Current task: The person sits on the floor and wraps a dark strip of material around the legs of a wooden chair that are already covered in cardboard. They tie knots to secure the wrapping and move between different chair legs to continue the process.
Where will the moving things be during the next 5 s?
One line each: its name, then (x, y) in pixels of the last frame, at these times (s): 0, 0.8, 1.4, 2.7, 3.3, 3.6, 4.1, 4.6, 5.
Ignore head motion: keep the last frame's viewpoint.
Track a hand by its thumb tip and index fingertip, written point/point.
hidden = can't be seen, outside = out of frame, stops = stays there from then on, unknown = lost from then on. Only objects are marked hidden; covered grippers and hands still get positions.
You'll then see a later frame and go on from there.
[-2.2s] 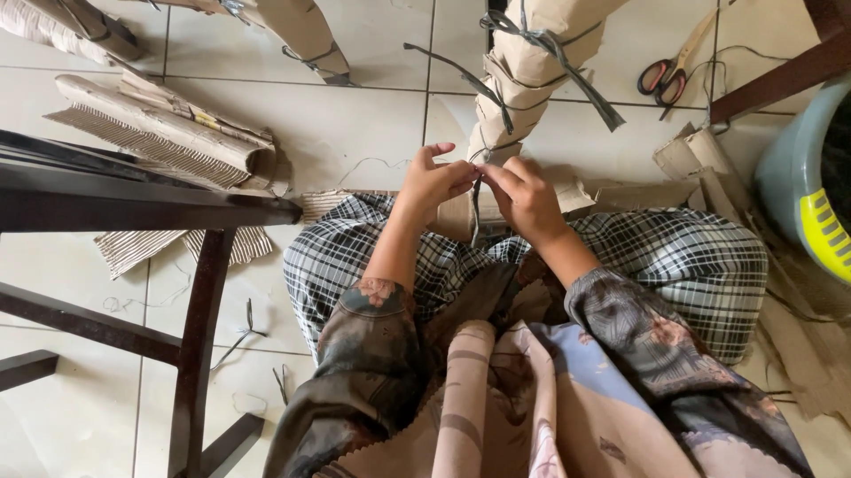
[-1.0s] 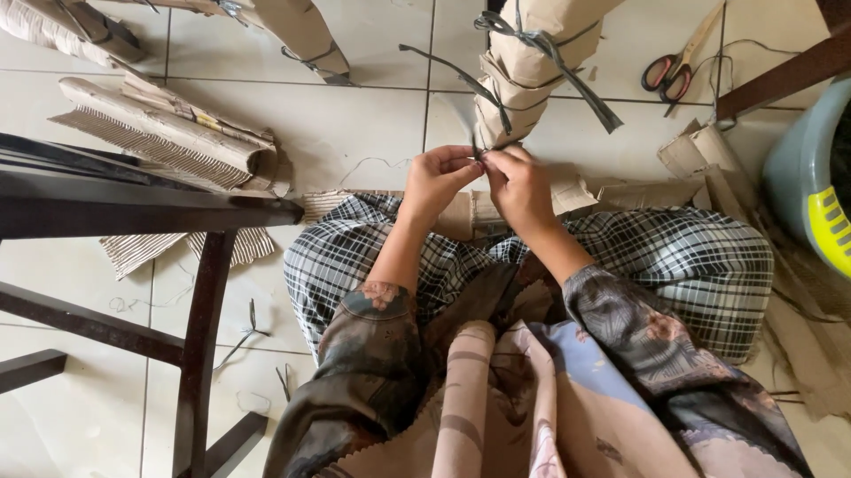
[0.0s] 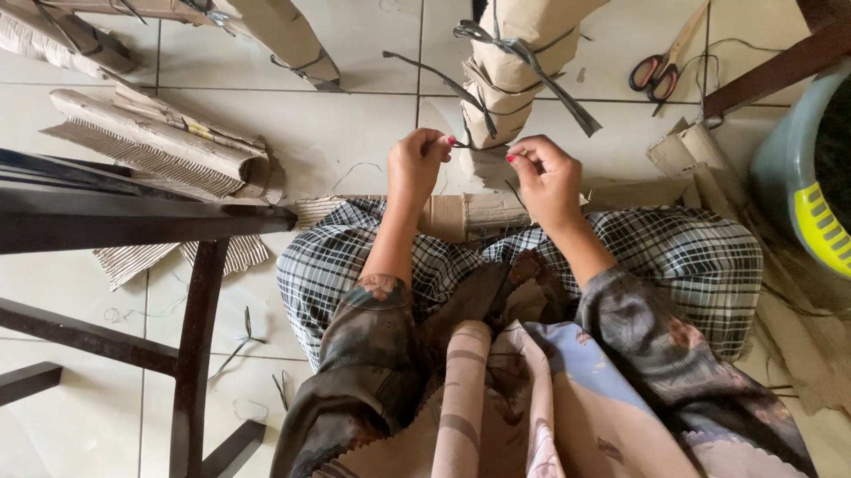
thin dark tying strip: (513, 194) (515, 193) (535, 193) (509, 183) (543, 171) (546, 168) (539, 171) (481, 180) (474, 175)
left hand: (448, 138)/(449, 144) (482, 237)/(478, 221) (507, 219)/(499, 188) (457, 184)/(458, 186) (436, 172)/(430, 156) (451, 163)/(453, 117) (455, 158)/(457, 148) (456, 181)/(459, 183) (457, 191)/(461, 197)
right hand: (509, 153)/(507, 155) (519, 205)/(523, 190) (547, 166)/(547, 166) (567, 183)/(564, 179) (562, 138)/(557, 136) (526, 134)/(523, 134) (516, 141)/(514, 146) (477, 184)/(497, 175) (478, 181)/(501, 181)

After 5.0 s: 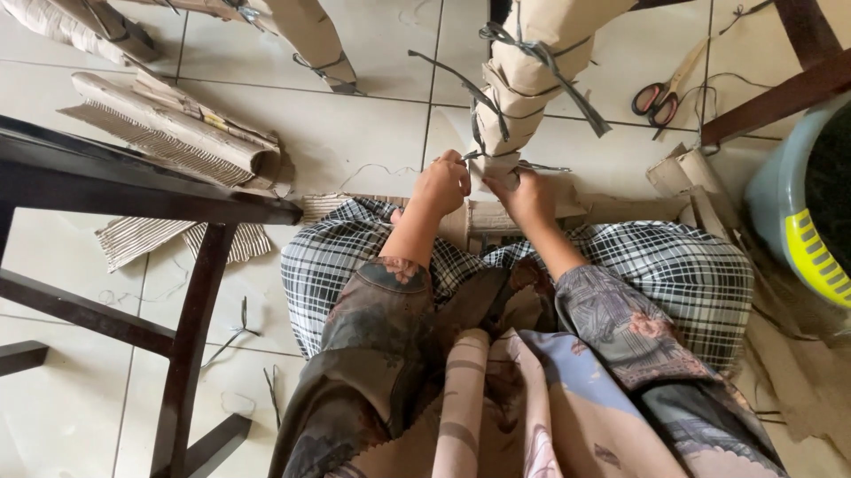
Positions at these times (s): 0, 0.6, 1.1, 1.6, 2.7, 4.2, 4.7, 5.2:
thin dark tying strip: (481, 177) (503, 190) (510, 195) hidden (486, 183) (496, 175) (500, 179) (501, 181)
left hand: (463, 192)/(466, 198) (482, 208)/(482, 208) (496, 194)/(499, 186) (493, 195)/(499, 196) (480, 178)/(472, 164) (454, 171)/(466, 172) (478, 178)/(473, 167) (480, 171)/(471, 169)
right hand: (484, 182)/(507, 184) (509, 178)/(508, 181) (510, 215)/(515, 212) (483, 209)/(483, 211) (496, 191)/(482, 191) (512, 181)/(526, 188) (516, 182)/(527, 187) (520, 189)/(527, 190)

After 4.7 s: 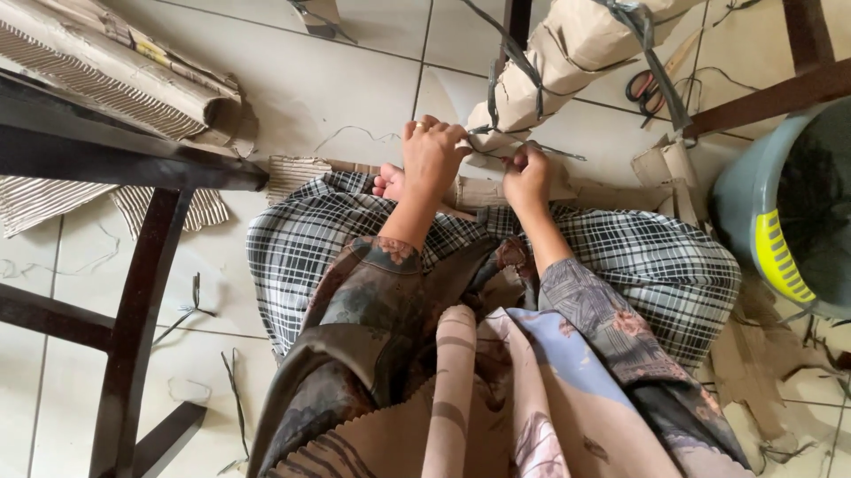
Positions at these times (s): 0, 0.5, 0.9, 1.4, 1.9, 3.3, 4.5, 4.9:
thin dark tying strip: (489, 154) (490, 157) (482, 156) (479, 162) (480, 161) (476, 155) stops
right hand: (504, 159)/(516, 164) (508, 166)/(516, 168) (501, 172)/(489, 174) (499, 173)/(492, 167) (496, 174)/(490, 165) (480, 152)/(478, 156) (462, 163)/(472, 170) (471, 165)/(470, 161)

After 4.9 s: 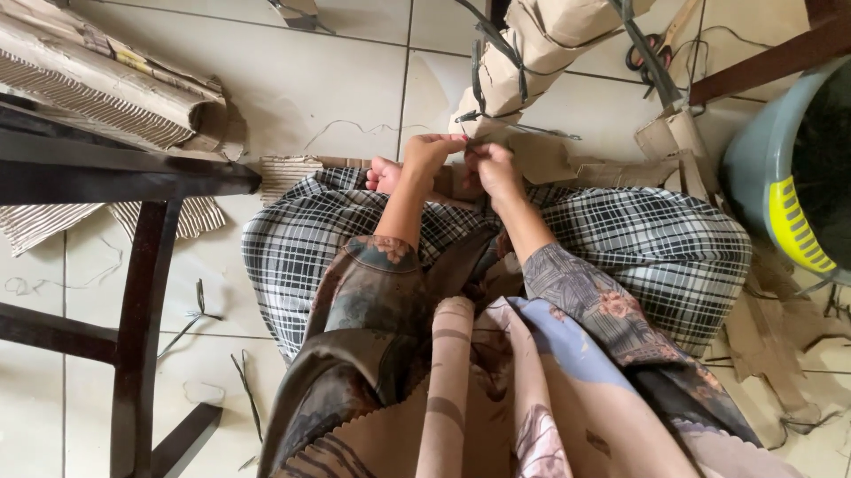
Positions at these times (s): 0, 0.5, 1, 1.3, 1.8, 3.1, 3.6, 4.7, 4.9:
folded cardboard sleeve: (472, 187) (472, 187) (472, 187) (472, 187) (472, 187) (472, 187) (514, 196) (560, 166) (535, 169)
left hand: (467, 141)/(459, 138) (466, 151)/(464, 146) (463, 149)/(463, 144) (462, 152)/(463, 146) (464, 143)/(465, 138) (457, 153)/(456, 140) (463, 185)/(465, 170) (535, 206)/(547, 207) (526, 203)/(539, 215)
right hand: (466, 157)/(465, 152) (472, 143)/(473, 140) (465, 138)/(472, 141) (465, 143)/(471, 147) (469, 153)/(470, 146) (528, 173)/(526, 162) (515, 198)/(506, 180) (538, 193)/(531, 176) (519, 189)/(517, 170)

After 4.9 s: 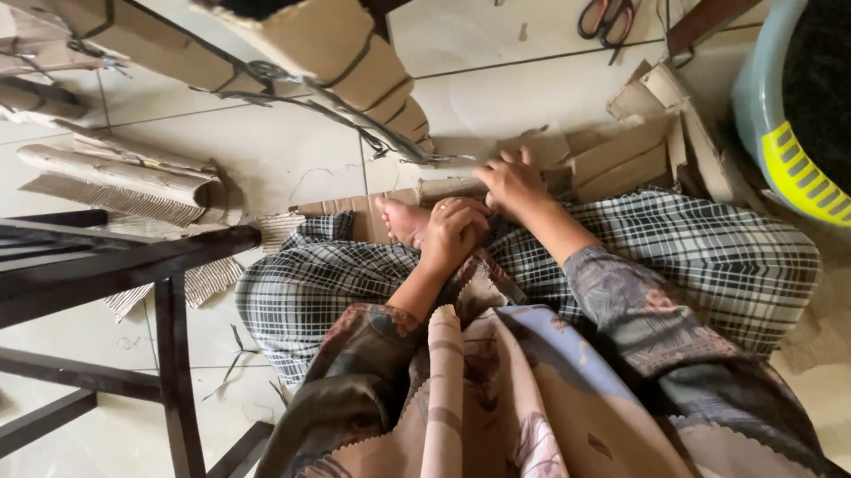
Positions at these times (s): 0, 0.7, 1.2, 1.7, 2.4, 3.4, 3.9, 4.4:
dark wooden chair partly wrapped in cardboard: (339, 46) (339, 46) outside outside outside outside outside outside
folded cardboard sleeve: (465, 187) (448, 180) (347, 139) (465, 141) (639, 166) outside outside outside
left hand: (471, 220)/(483, 229) (406, 167)/(343, 139) (399, 130)/(374, 104) (452, 125)/(447, 119) (574, 144)/(549, 128) (726, 120)/(737, 95) (628, 15)/outside outside
right hand: (491, 195)/(483, 178) (458, 158)/(452, 130) (350, 115)/(376, 108) (445, 120)/(492, 87) (574, 128)/(637, 102) (845, 117)/(835, 101) (801, 70)/(839, 79) (827, 101)/outside

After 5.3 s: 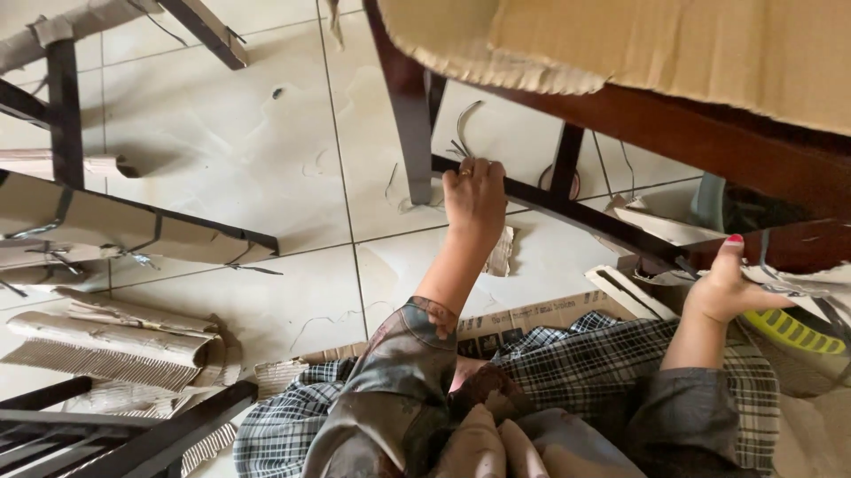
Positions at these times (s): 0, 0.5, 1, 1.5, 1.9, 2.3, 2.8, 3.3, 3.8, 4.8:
dark wooden chair partly wrapped in cardboard: (632, 119) (617, 142) (611, 148) (587, 153) (568, 151) (565, 128) stops
folded cardboard sleeve: (804, 285) (819, 281) (813, 271) (796, 252) (771, 235) (740, 290) (454, 389) (445, 352) (402, 341) (380, 273)
left hand: (487, 186)/(490, 177) (470, 238)/(476, 209) (474, 253)/(463, 232) (452, 274)/(460, 246) (453, 293)/(447, 251) (495, 323)/(475, 274) (487, 338)/(478, 325) (406, 369)/(396, 352) (398, 343)/(384, 346) (360, 298)/(321, 285)
right hand: (745, 241)/(821, 277) (727, 231)/(802, 256) (699, 230)/(774, 238) (695, 223)/(739, 218) (673, 211)/(711, 199) (716, 255)/(766, 256) (440, 400)/(431, 384) (425, 391)/(418, 369) (374, 358)/(390, 354) (411, 272)/(432, 253)

